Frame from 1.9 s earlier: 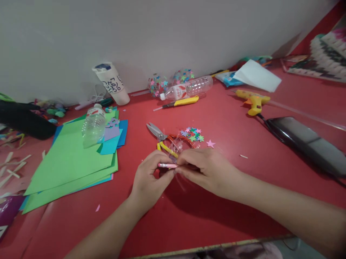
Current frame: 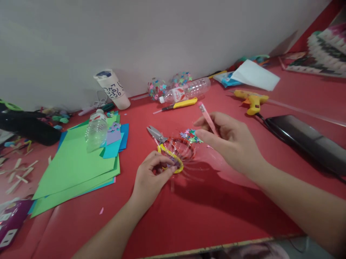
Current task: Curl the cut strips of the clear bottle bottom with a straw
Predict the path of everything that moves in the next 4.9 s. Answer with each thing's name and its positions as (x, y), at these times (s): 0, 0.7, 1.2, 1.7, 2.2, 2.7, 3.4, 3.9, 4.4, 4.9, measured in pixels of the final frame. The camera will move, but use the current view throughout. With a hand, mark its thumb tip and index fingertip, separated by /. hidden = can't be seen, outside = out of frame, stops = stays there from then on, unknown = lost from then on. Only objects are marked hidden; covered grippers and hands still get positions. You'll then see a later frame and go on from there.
pink pen-like straw: (209, 121) (203, 127) (197, 135) (198, 133) (198, 134) (199, 140) (167, 156) (181, 150) (185, 147) (175, 127)
clear bottle piece cut into strips: (173, 165) (170, 161) (169, 161) (169, 161) (169, 161) (169, 161) (166, 162) (170, 162) (172, 163) (172, 159)
left hand: (174, 167)/(174, 167) (167, 170)/(159, 165) (162, 171)/(161, 161) (145, 174)/(141, 163) (146, 167)/(150, 170) (144, 166)/(147, 164) (157, 167)/(161, 166) (163, 150)/(168, 149) (159, 159)/(164, 161) (149, 118)/(156, 112)
right hand: (196, 132)/(199, 131) (194, 135)/(196, 139) (192, 142)/(192, 146) (193, 141)/(197, 147) (194, 142)/(194, 148) (191, 145)/(190, 150) (167, 160)/(176, 167) (177, 161)/(180, 163) (179, 156)/(185, 161) (172, 138)/(182, 142)

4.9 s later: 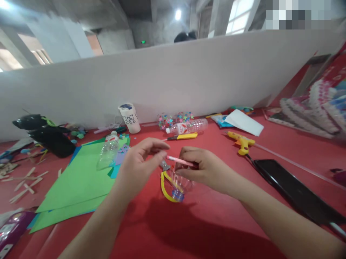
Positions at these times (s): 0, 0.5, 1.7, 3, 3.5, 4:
pink pen-like straw: (182, 162) (186, 138) (179, 174) (172, 183) stops
clear bottle piece cut into strips: (177, 187) (178, 160) (173, 187) stops
left hand: (166, 155)/(170, 152) (177, 152)/(185, 146) (172, 188)/(170, 188) (173, 186)/(174, 186) (173, 188)/(173, 184) (173, 188)/(172, 187)
right hand: (178, 170)/(186, 174) (183, 146)/(186, 153) (181, 182)/(177, 186) (179, 186)/(176, 187) (178, 186)/(176, 192) (176, 188)/(175, 192)

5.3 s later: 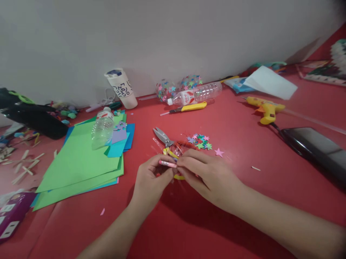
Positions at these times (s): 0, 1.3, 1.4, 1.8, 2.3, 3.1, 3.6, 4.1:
left hand: (175, 169)/(175, 168) (176, 166)/(179, 165) (176, 166)/(179, 165) (177, 165)/(177, 164) (176, 165)/(178, 164) (182, 167)/(181, 166) (179, 167)/(180, 166) (178, 166)/(180, 167)
right hand: (183, 167)/(177, 174) (182, 159)/(181, 168) (183, 160)/(181, 169) (182, 159)/(182, 169) (182, 160)/(182, 170) (183, 162)/(183, 169) (179, 162)/(181, 169) (180, 162)/(180, 168)

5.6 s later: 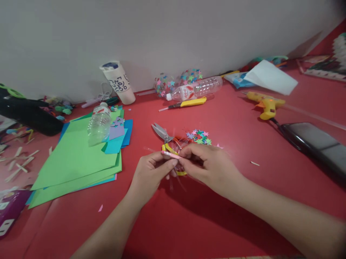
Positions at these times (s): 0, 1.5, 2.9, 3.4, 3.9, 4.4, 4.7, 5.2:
pink pen-like straw: (175, 157) (176, 162) (178, 164) (177, 165) (180, 163) (182, 162) (181, 161) (185, 163)
left hand: (178, 161)/(180, 161) (175, 162)/(178, 164) (177, 167)/(182, 165) (176, 165)/(182, 165) (176, 168)/(183, 168) (176, 167)/(182, 169) (174, 160)/(177, 159) (180, 169)/(184, 170)
right hand: (182, 160)/(185, 168) (182, 160)/(186, 168) (182, 162)/(182, 171) (180, 162)/(180, 170) (182, 165)/(187, 174) (180, 166)/(186, 174) (181, 162)/(182, 171) (183, 173)/(191, 178)

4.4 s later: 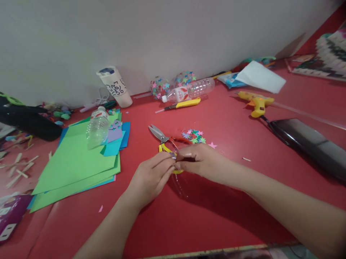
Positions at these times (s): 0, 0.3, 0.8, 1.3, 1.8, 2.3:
pink pen-like straw: (176, 161) (176, 160) (179, 161) (177, 162) (180, 159) (179, 148)
clear bottle piece cut into strips: (175, 163) (174, 160) (177, 164) (176, 164) (174, 162) (169, 158)
left hand: (171, 166)/(177, 167) (169, 160)/(172, 158) (174, 167)/(179, 168) (171, 167)/(176, 168) (170, 163)/(174, 155) (173, 164)/(168, 144)
right hand: (175, 164)/(181, 172) (176, 161)/(177, 169) (177, 171)/(185, 175) (175, 168)/(182, 175) (175, 159)/(183, 166) (178, 149)/(185, 157)

